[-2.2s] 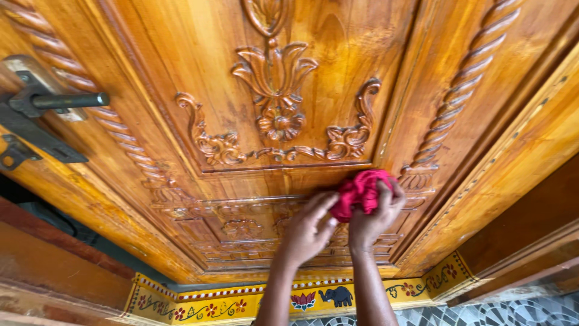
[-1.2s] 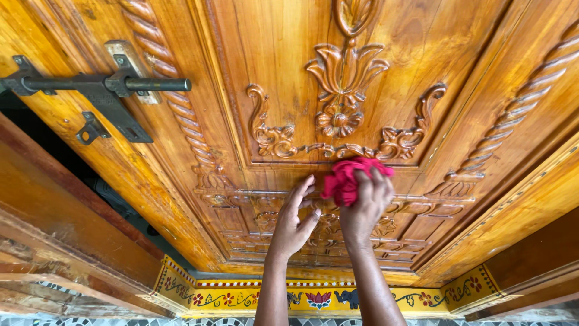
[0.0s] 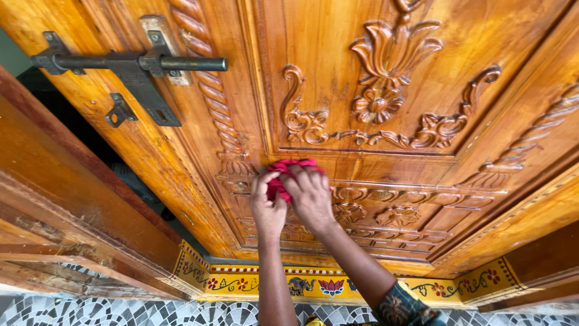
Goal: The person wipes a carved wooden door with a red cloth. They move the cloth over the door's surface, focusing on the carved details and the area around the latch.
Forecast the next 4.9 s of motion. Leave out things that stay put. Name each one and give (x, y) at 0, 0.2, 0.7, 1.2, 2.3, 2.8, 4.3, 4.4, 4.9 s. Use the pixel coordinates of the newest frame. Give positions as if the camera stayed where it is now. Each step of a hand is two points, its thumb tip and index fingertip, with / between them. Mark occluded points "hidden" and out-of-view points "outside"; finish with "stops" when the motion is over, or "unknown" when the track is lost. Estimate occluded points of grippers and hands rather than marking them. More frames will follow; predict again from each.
red cloth: (293, 177) (344, 185) (426, 187) (491, 176) (513, 201) (534, 199) (503, 221) (511, 216) (525, 208)
left hand: (277, 193)/(278, 171) (328, 193)/(329, 178) (399, 209)/(411, 183) (450, 212)/(465, 184) (490, 230)/(519, 204) (486, 255)/(518, 228) (492, 266)/(490, 235) (498, 267)/(496, 234) (519, 255)/(516, 224)
right hand: (288, 191)/(283, 174) (336, 191)/(340, 176) (409, 191)/(426, 178) (475, 186)/(501, 173) (495, 206)/(520, 196) (507, 203)/(542, 194) (484, 222)/(514, 216) (489, 220)/(519, 213) (503, 212)/(529, 206)

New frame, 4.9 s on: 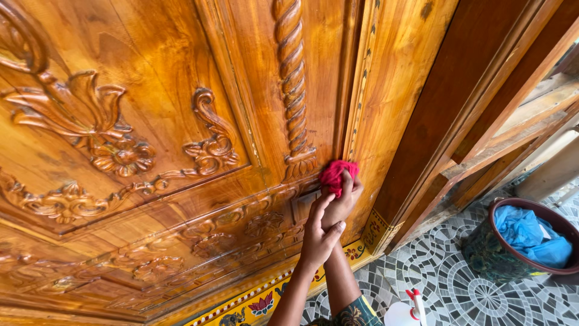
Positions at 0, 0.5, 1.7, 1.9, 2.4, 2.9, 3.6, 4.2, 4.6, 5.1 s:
red cloth: (338, 176) (337, 169) (266, 177) (257, 155) (238, 153) (191, 182) (143, 202) (53, 216) (2, 203) (59, 204)
left hand: (342, 223)/(332, 195) (339, 209)/(334, 193) (267, 199)/(272, 195) (258, 210)/(254, 188) (238, 229)/(216, 187) (201, 245)/(178, 203) (123, 270)/(112, 233) (81, 280)/(58, 242) (38, 302)/(25, 246) (78, 287)/(69, 224)
right hand: (326, 186)/(340, 173) (331, 176)/(343, 161) (270, 188)/(273, 168) (258, 176)/(264, 144) (233, 168)/(236, 142) (190, 202)/(196, 177) (150, 215)/(140, 191) (65, 234)/(38, 212) (20, 224)/outside (80, 230)/(42, 202)

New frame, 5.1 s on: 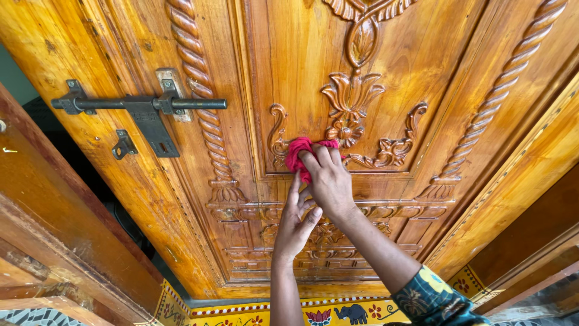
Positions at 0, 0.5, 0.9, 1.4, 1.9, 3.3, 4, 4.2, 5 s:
red cloth: (308, 156) (341, 160) (371, 152) (407, 134) (423, 154) (325, 150) (228, 131) (214, 157) (179, 172)
left hand: (319, 208)/(296, 172) (368, 221)/(341, 181) (397, 226)/(371, 177) (423, 245)/(399, 187) (432, 248)/(408, 193) (356, 213)/(323, 172) (264, 216)/(231, 176) (234, 214)/(212, 183) (185, 225)/(179, 201)
right hand: (307, 177)/(303, 151) (345, 178)/(340, 155) (374, 166)/(376, 143) (402, 144)/(407, 128) (419, 163)/(432, 148) (326, 165)/(342, 147) (222, 145)/(210, 130) (211, 176)/(202, 163) (180, 185)/(166, 172)

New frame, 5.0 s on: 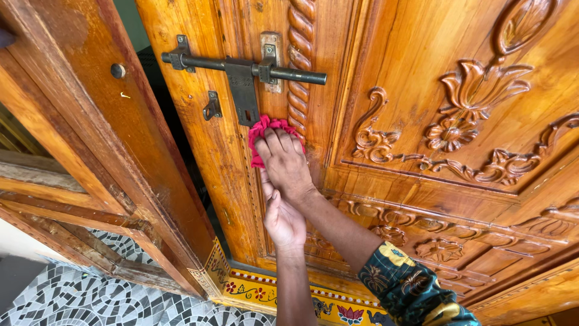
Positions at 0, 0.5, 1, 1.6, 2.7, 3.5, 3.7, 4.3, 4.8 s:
red cloth: (272, 139) (278, 150) (318, 170) (373, 194) (523, 232) (577, 251) outside (574, 264) (543, 263)
left hand: (273, 192)/(265, 167) (290, 187)/(276, 165) (310, 190)/(304, 164) (368, 210)/(361, 190) (525, 261)/(526, 226) outside outside outside (563, 322)/(561, 276)
right hand: (269, 152)/(261, 135) (281, 171)/(275, 154) (317, 189)/(314, 172) (371, 212)/(367, 196) (515, 242)/(529, 234) (575, 258)/outside outside (577, 274)/(578, 272) (554, 275)/(547, 271)

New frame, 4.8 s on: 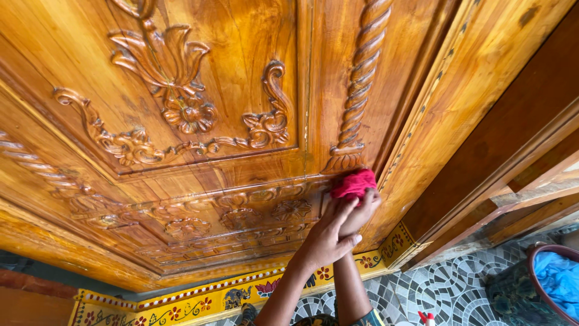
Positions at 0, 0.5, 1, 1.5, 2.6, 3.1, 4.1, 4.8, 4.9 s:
red cloth: (354, 185) (321, 180) (300, 174) (270, 183) (211, 190) (169, 204) (75, 218) (11, 215) outside
left hand: (360, 238)/(353, 197) (328, 219)/(313, 185) (288, 219)/(276, 189) (258, 217)/(251, 198) (190, 224)/(212, 209) (140, 228)/(163, 205) (96, 235)/(96, 214) (29, 263)/(28, 232) (18, 269)/(17, 235)
right hand: (360, 193)/(360, 189) (319, 185)/(330, 175) (300, 181)/(308, 169) (267, 187)/(276, 175) (206, 202)/(212, 190) (178, 213)/(167, 207) (93, 234)/(76, 226) (42, 234)/(15, 224) (23, 235)/outside

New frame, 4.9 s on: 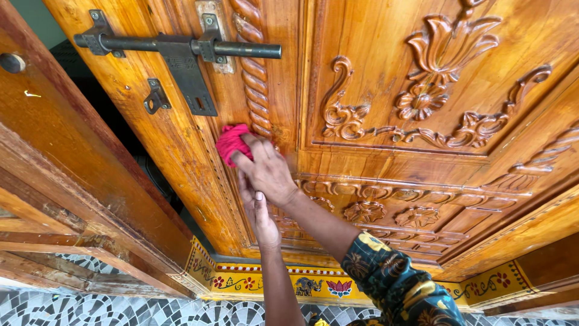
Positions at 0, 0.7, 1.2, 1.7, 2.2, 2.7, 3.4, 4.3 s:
red cloth: (234, 145) (213, 133) (205, 162) (209, 183) (266, 183) (335, 186) (457, 201) (529, 214)
left hand: (258, 193)/(240, 169) (234, 196)/(219, 174) (226, 197)/(210, 181) (213, 199)/(195, 194) (260, 186)/(262, 189) (325, 196)/(326, 191) (452, 225)/(451, 199) (538, 268)/(539, 230)
right hand: (247, 169)/(236, 156) (223, 155)/(210, 143) (215, 183)/(200, 171) (202, 207)/(199, 195) (281, 202)/(271, 192) (345, 207)/(331, 189) (447, 206)/(459, 198) (523, 221)/(537, 215)

